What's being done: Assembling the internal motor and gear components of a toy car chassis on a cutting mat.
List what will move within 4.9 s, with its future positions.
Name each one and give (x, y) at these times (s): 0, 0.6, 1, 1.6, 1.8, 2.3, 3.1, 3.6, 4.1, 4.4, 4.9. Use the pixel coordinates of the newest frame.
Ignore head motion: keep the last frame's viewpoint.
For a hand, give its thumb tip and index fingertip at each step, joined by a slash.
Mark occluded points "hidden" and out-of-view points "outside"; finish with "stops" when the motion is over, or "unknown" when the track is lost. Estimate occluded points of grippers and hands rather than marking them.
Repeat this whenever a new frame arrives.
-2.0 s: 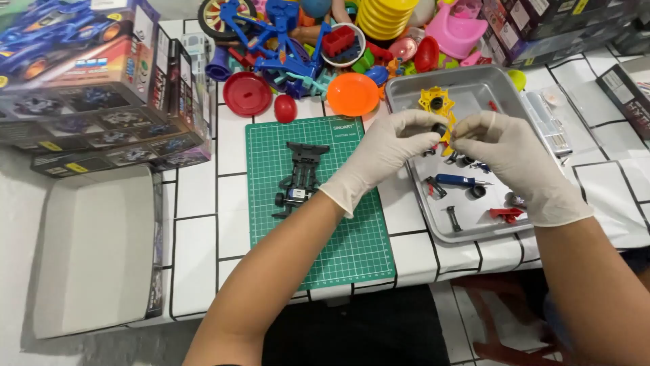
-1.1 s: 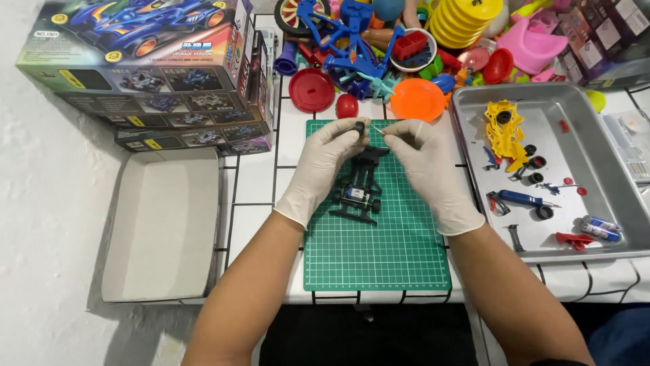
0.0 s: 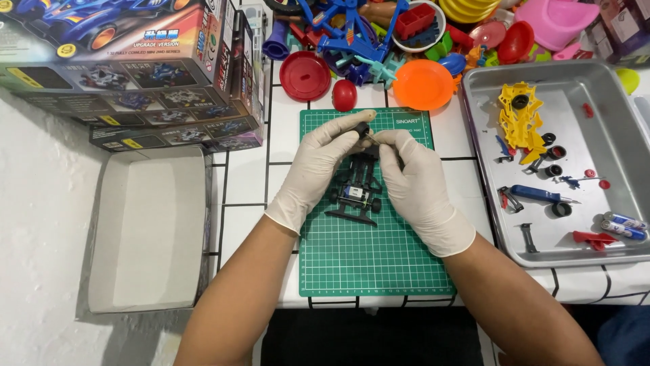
black toy car chassis: (359, 182) (359, 182) (359, 182) (359, 182) (359, 182) (359, 182) (358, 177) (351, 158) (348, 154) (351, 152) (353, 150)
small black wheel: (363, 129) (366, 135) (366, 141) (358, 128) (349, 123) (390, 128) (412, 120) (411, 121) hidden hidden hidden
thin metal axle: (371, 138) (377, 142) (376, 147) (365, 146) (361, 146) (378, 155) (388, 124) (392, 123) (387, 127) stops
left hand: (360, 132)/(367, 112) (366, 141)/(368, 118) (369, 146)/(372, 125) (361, 135)/(362, 111) (352, 128)/(357, 105) (355, 129)/(362, 120) (356, 158)/(345, 168) (343, 142)/(337, 151) (341, 134)/(341, 128) (345, 133)/(345, 125) (347, 132)/(348, 124)
right hand: (386, 145)/(375, 138) (387, 147)/(381, 143) (386, 151)/(381, 150) (379, 146)/(377, 128) (400, 133)/(396, 111) (390, 134)/(394, 119) (404, 126)/(413, 120) (400, 126)/(413, 118) (409, 122)/(413, 112) (410, 123)/(415, 112) (406, 126)/(411, 113)

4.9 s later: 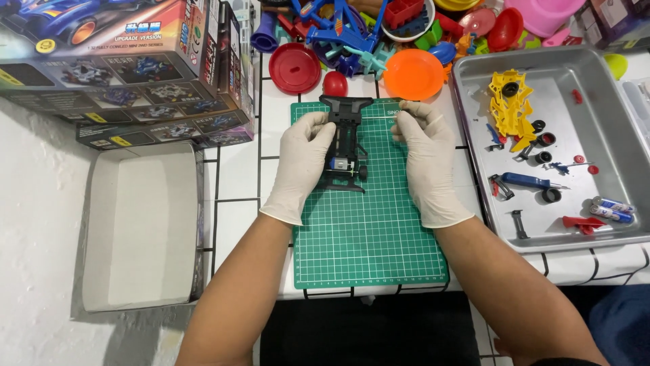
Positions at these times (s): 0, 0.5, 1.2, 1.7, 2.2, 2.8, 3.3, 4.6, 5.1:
black toy car chassis: (344, 142) (348, 141) (351, 144) (354, 145) (357, 146) (357, 147) (358, 146) (336, 169) (339, 120)
small black wheel: hidden (393, 115) (391, 116) (386, 118) (386, 119) (384, 120) (380, 115) hidden hidden
left hand: (338, 124)/(339, 116) (340, 123)/(339, 114) (345, 125)/(344, 116) (348, 128)/(348, 118) (353, 128)/(351, 118) (355, 129)/(353, 118) (351, 127)/(349, 118) (331, 122)/(362, 123) (338, 127)/(355, 98)
right hand: (397, 117)/(401, 104) (388, 119)/(395, 103) (391, 115)/(392, 103) (387, 116)/(386, 106) (388, 116)/(385, 108) (387, 117)/(386, 112) (374, 124)/(380, 112) (362, 133)/(338, 136) (386, 152)/(350, 125)

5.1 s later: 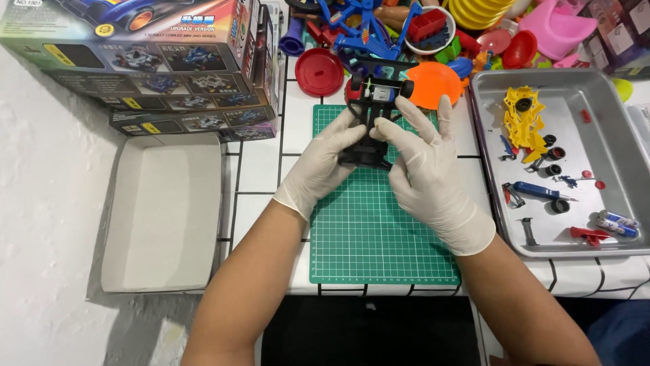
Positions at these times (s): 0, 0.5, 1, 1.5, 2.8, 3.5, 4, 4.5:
black toy car chassis: (372, 117) (375, 115) (375, 113) (371, 118) (365, 113) (361, 109) (365, 110) (367, 111)
small black wheel: (523, 105) (523, 105) (523, 105) (523, 105) (499, 94) (395, 137) (391, 144) (393, 144)
left hand: (365, 126)/(381, 100) (363, 123)/(379, 99) (365, 122)/(378, 100) (363, 125)/(369, 101) (361, 117)/(370, 101) (364, 121)/(365, 99) (368, 127)/(370, 105) (366, 128)/(368, 95)
right hand: (409, 153)/(380, 124) (402, 153)/(376, 122) (398, 155)/(370, 135) (428, 144)/(438, 164) (499, 109)/(497, 73) (392, 145)/(399, 115) (391, 147)/(390, 129) (388, 146)/(389, 126)

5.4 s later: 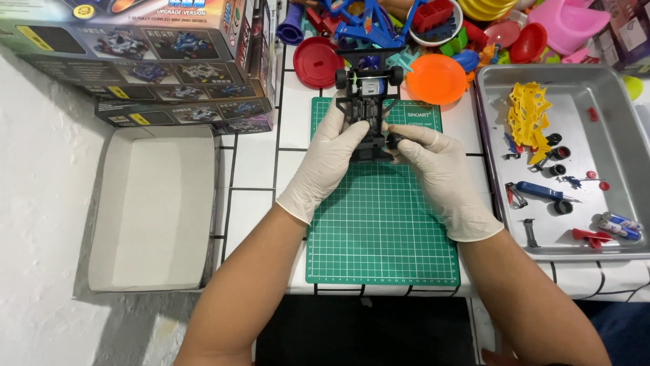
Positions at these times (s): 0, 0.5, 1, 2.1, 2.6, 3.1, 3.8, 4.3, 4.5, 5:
small black wheel: (393, 140) (392, 141) (394, 143) (395, 147) (396, 140) (397, 143) (398, 146) (395, 138) (405, 135) (408, 134)
left hand: (374, 122)/(362, 79) (373, 123)/(362, 81) (375, 124)/(367, 79) (377, 127)/(377, 88) (371, 124)/(368, 87) (375, 127)/(374, 94) (375, 131)/(375, 96) (364, 120)/(367, 92) (366, 117)/(371, 92) (367, 119)/(372, 96)
right hand: (396, 141)/(393, 126) (397, 141)/(391, 127) (390, 144)/(390, 128) (395, 145)/(393, 134) (404, 132)/(371, 142) (408, 129)/(369, 136) (407, 131)/(371, 140) (405, 133)/(398, 119) (410, 132)/(407, 117) (440, 120)/(413, 133)

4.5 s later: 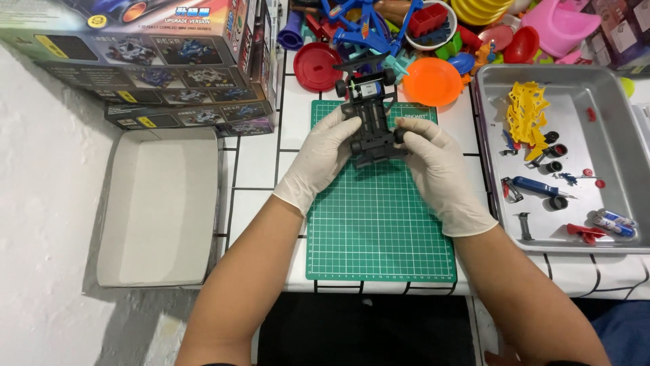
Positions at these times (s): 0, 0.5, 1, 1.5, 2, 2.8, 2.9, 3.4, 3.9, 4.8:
black toy car chassis: (371, 110) (371, 111) (370, 111) (372, 113) (371, 113) (396, 110) (396, 118) (385, 161) (381, 152) (381, 156)
small black wheel: (356, 147) (356, 147) (355, 147) (355, 148) (354, 147) (414, 139) (424, 143) (411, 136) (405, 126) (406, 130)
small black wheel: (400, 135) (403, 135) (400, 136) (399, 139) (399, 138) (430, 96) (426, 97) (366, 129) (360, 120) (362, 125)
left hand: (362, 118)/(367, 95) (364, 121)/(368, 98) (365, 119)/(369, 96) (367, 123)/(370, 100) (367, 123)/(370, 100) (331, 109)/(371, 96) (307, 90)/(380, 109) (391, 146)/(390, 148) (383, 138)/(382, 139) (380, 143)/(378, 143)
right hand: (405, 133)/(402, 119) (434, 120)/(408, 134) (418, 143)/(430, 100) (430, 133)/(426, 109) (435, 142)/(423, 120) (430, 118)/(442, 101) (433, 116)/(446, 97) (431, 122)/(425, 102) (422, 143)/(422, 109) (431, 133)/(425, 123)

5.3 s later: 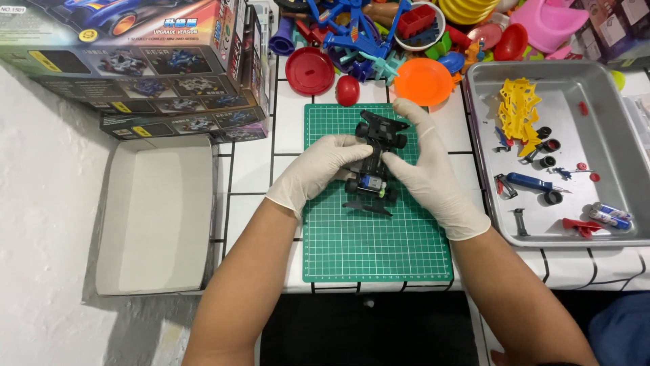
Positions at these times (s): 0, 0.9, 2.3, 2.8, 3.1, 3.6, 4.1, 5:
black toy car chassis: (375, 163) (373, 165) (358, 130) (370, 144) (370, 145) (374, 152) stops
small black wheel: (400, 141) hidden (371, 94) (389, 113) (390, 116) (397, 124) stops
small black wheel: (362, 130) (364, 133) (329, 105) (345, 116) (346, 115) (354, 120) stops
left hand: (376, 149)/(374, 148) (378, 150)/(375, 153) (352, 117)/(353, 109) (371, 131)/(371, 126) (370, 131)/(370, 128) (379, 136)/(377, 136) stops
right hand: (381, 157)/(396, 105) (387, 150)/(384, 114) (393, 140)/(390, 122) (414, 135)/(412, 106) (413, 137)/(414, 111) (397, 127)/(411, 106) stops

